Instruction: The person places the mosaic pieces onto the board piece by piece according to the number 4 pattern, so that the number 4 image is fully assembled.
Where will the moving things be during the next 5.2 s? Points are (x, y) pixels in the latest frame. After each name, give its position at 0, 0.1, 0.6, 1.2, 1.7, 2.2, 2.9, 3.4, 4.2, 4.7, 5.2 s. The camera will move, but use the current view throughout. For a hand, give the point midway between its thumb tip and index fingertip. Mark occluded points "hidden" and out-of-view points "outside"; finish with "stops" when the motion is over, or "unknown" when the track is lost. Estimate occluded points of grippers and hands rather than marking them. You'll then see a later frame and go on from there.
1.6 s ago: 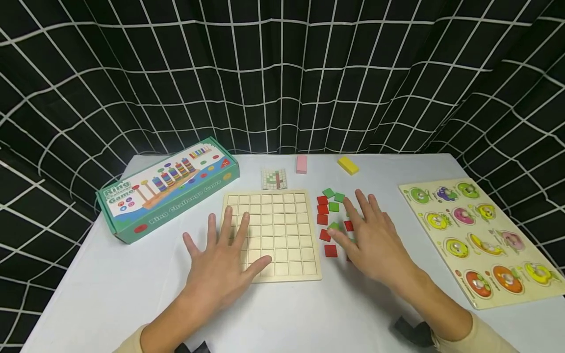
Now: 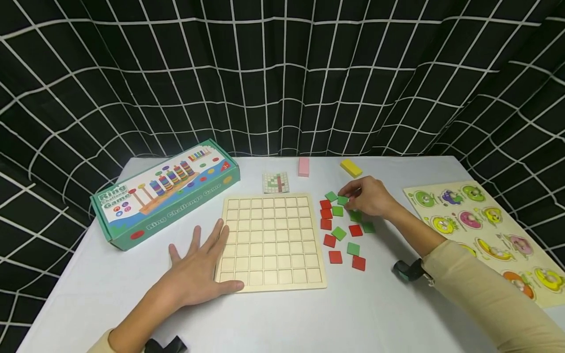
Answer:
green square mosaic tile: (343, 200) (343, 201) (343, 198) (321, 194) (300, 197) (285, 200) (279, 201) stops
right hand: (347, 200) (347, 200) (348, 197) (327, 193) (305, 198) (292, 201) (287, 203) (286, 203) (311, 193) (332, 190) (336, 196)

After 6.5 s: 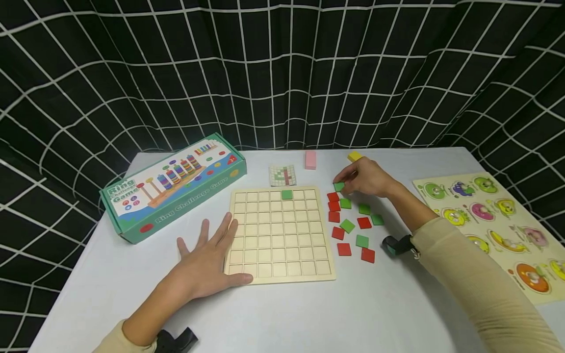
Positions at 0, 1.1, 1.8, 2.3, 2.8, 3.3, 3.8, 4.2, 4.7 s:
green square mosaic tile: (339, 186) (315, 191) (289, 198) (278, 203) stops
right hand: (344, 187) (320, 191) (294, 199) (285, 203) (282, 205) (283, 206) (293, 195) (314, 192) (337, 194)

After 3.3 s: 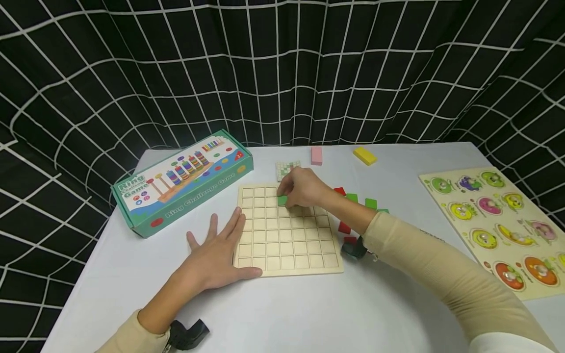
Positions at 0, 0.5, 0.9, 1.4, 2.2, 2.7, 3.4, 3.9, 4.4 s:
green square mosaic tile: (352, 199) (352, 199) (352, 199) (352, 199) (352, 197) (352, 197) (346, 194) (329, 194) (312, 197)
right hand: (290, 201) (300, 190) (321, 187) (343, 189) (357, 197) (357, 198) (351, 194) (334, 194) (318, 198)

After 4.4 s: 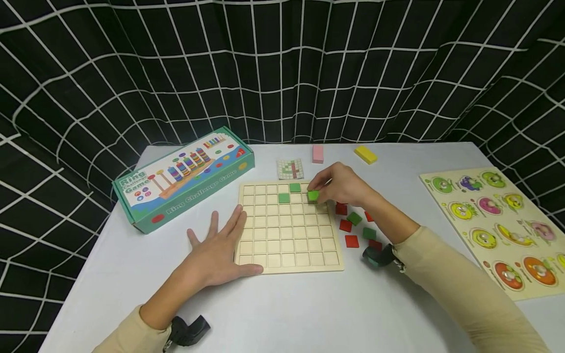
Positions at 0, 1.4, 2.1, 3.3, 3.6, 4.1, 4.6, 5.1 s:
green square mosaic tile: (313, 195) (278, 205) (273, 207) stops
right hand: (319, 196) (286, 206) (280, 209) (282, 199) (293, 190) (321, 191) (345, 205) (355, 215)

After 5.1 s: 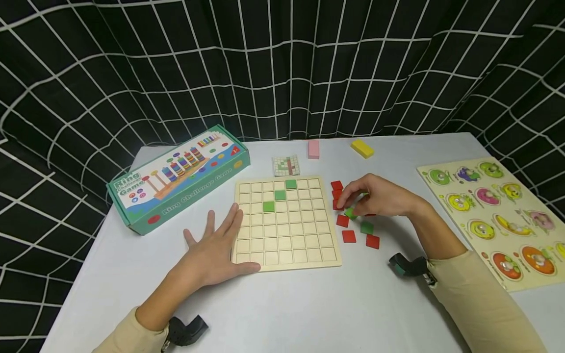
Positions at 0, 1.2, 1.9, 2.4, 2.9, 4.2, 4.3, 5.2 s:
green square mosaic tile: (350, 212) (350, 213) (344, 208) (314, 212) (286, 215) (257, 218) stops
right hand: (351, 211) (354, 215) (348, 210) (321, 215) (294, 218) (263, 221) stops

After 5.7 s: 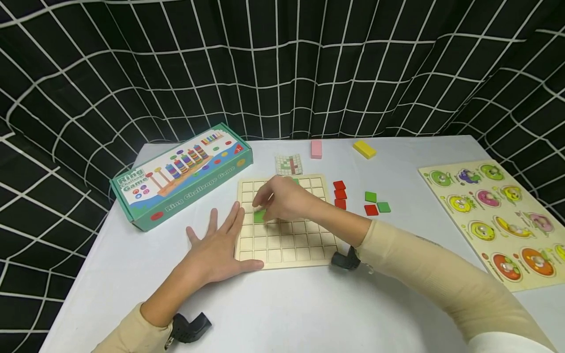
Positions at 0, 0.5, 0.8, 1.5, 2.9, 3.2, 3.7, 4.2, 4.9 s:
right hand: (266, 215) (284, 202) (306, 199) (349, 193) (387, 208) (387, 208) (387, 207) stops

